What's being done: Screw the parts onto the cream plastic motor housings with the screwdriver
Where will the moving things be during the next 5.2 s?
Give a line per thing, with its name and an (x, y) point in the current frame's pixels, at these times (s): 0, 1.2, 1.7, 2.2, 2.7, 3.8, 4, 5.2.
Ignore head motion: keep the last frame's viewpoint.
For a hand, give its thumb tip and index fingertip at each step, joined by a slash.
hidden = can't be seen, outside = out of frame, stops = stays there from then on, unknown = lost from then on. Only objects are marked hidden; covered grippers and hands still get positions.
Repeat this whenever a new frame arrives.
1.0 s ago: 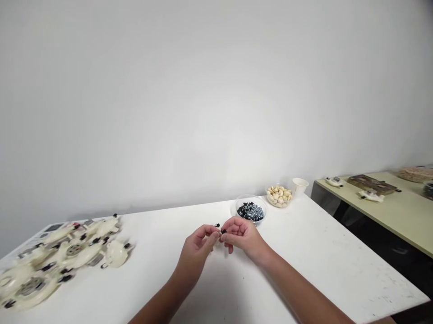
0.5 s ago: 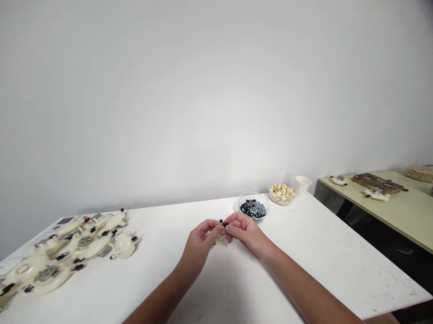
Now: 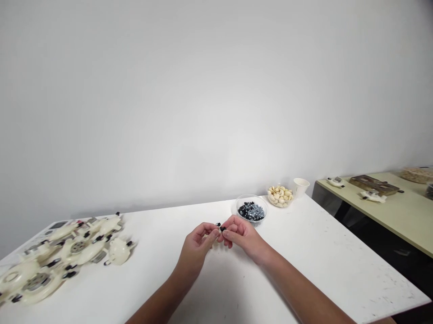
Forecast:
left hand: (219, 229)/(219, 232) (218, 231)/(220, 235) (218, 232)/(221, 232) (218, 233)/(221, 231) (217, 232)/(221, 235) (219, 231)/(221, 238) stops
right hand: (224, 232)/(224, 230) (221, 234)/(222, 230) (221, 236)/(221, 229) (220, 235)/(221, 230) (220, 237)/(220, 232) (221, 237)/(221, 229) (220, 236)/(222, 232) (222, 235)/(216, 235)

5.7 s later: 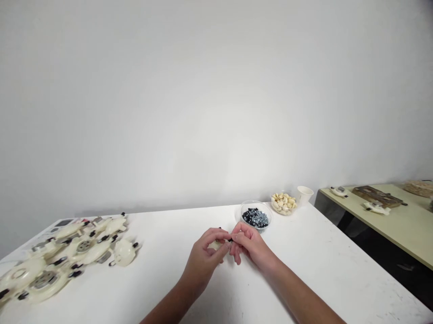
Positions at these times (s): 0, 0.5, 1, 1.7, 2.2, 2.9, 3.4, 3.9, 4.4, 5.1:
right hand: (232, 233)/(234, 239) (233, 234)/(231, 236) (233, 232)/(232, 235) (236, 236)/(232, 236) (231, 233)/(228, 231) (237, 239)/(233, 239) (234, 233)/(231, 235) (234, 233)/(231, 235) (234, 234)/(230, 237) (231, 235)/(227, 237)

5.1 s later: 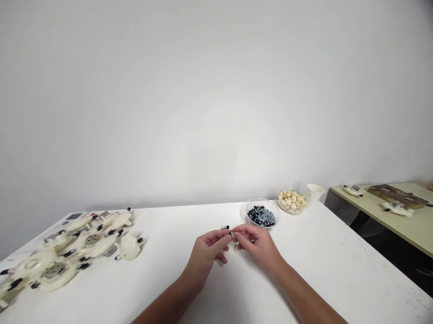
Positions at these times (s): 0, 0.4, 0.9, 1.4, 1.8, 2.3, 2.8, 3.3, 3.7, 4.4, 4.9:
right hand: (235, 234)/(231, 235) (234, 234)/(229, 233) (233, 236)/(229, 233) (234, 237)/(230, 239) (235, 237)/(233, 243) (236, 237)/(233, 244) (236, 235)/(233, 246) (235, 236)/(232, 251) (234, 236)/(235, 247) (236, 234)/(237, 252) (236, 235)/(239, 252)

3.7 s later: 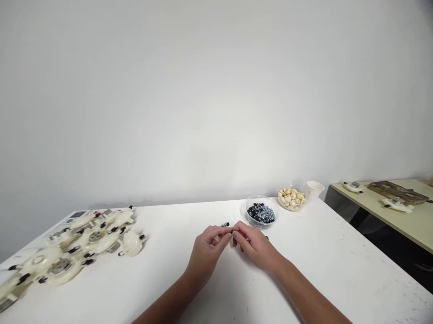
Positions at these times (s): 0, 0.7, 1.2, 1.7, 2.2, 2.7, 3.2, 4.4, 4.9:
right hand: (234, 233)/(235, 243) (235, 230)/(237, 248) (235, 231)/(239, 248) (237, 228)/(244, 248) (235, 232)/(237, 241) (235, 231)/(238, 246) (239, 227)/(240, 243) (235, 231)/(240, 247) (235, 231)/(242, 250)

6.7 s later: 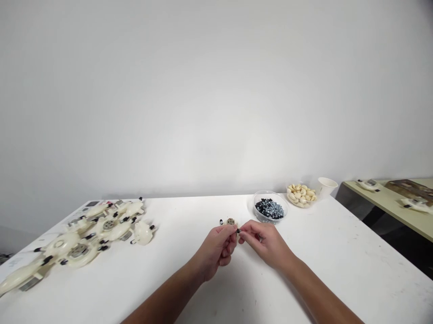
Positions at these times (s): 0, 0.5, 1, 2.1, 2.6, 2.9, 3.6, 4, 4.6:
left hand: (237, 227)/(233, 242) (236, 229)/(230, 243) (236, 230)/(226, 245) (234, 224)/(236, 238) (239, 226)/(237, 240) (239, 226)/(241, 236) (238, 226)/(235, 240) (237, 226)/(235, 242) (234, 221)/(234, 246)
right hand: (241, 232)/(241, 240) (240, 234)/(239, 247) (240, 235)/(240, 249) (241, 228)/(248, 242) (242, 230)/(245, 242) (242, 229)/(247, 241) (245, 223)/(250, 238) (240, 232)/(239, 245) (239, 232)/(241, 244)

